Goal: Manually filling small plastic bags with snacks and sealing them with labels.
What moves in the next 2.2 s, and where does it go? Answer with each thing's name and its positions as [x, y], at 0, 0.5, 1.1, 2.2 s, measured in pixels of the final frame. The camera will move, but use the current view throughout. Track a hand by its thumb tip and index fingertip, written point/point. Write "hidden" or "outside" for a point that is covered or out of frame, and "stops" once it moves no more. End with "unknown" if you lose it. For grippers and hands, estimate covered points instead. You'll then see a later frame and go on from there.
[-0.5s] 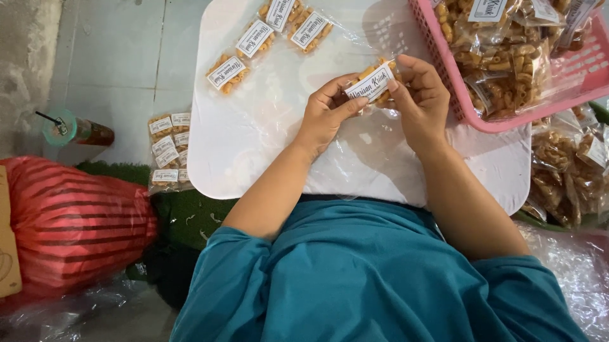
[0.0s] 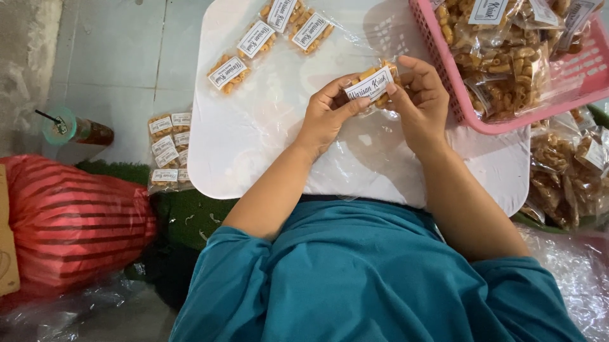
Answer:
small labeled snack packet: [372, 85] [381, 126] [420, 140] [380, 139]
left hand: [364, 105]/[364, 77] [363, 121]/[379, 83] [367, 145]/[367, 114] [350, 131]/[362, 111]
right hand: [390, 90]/[402, 61] [394, 119]/[391, 97] [430, 144]/[429, 140] [397, 147]/[387, 144]

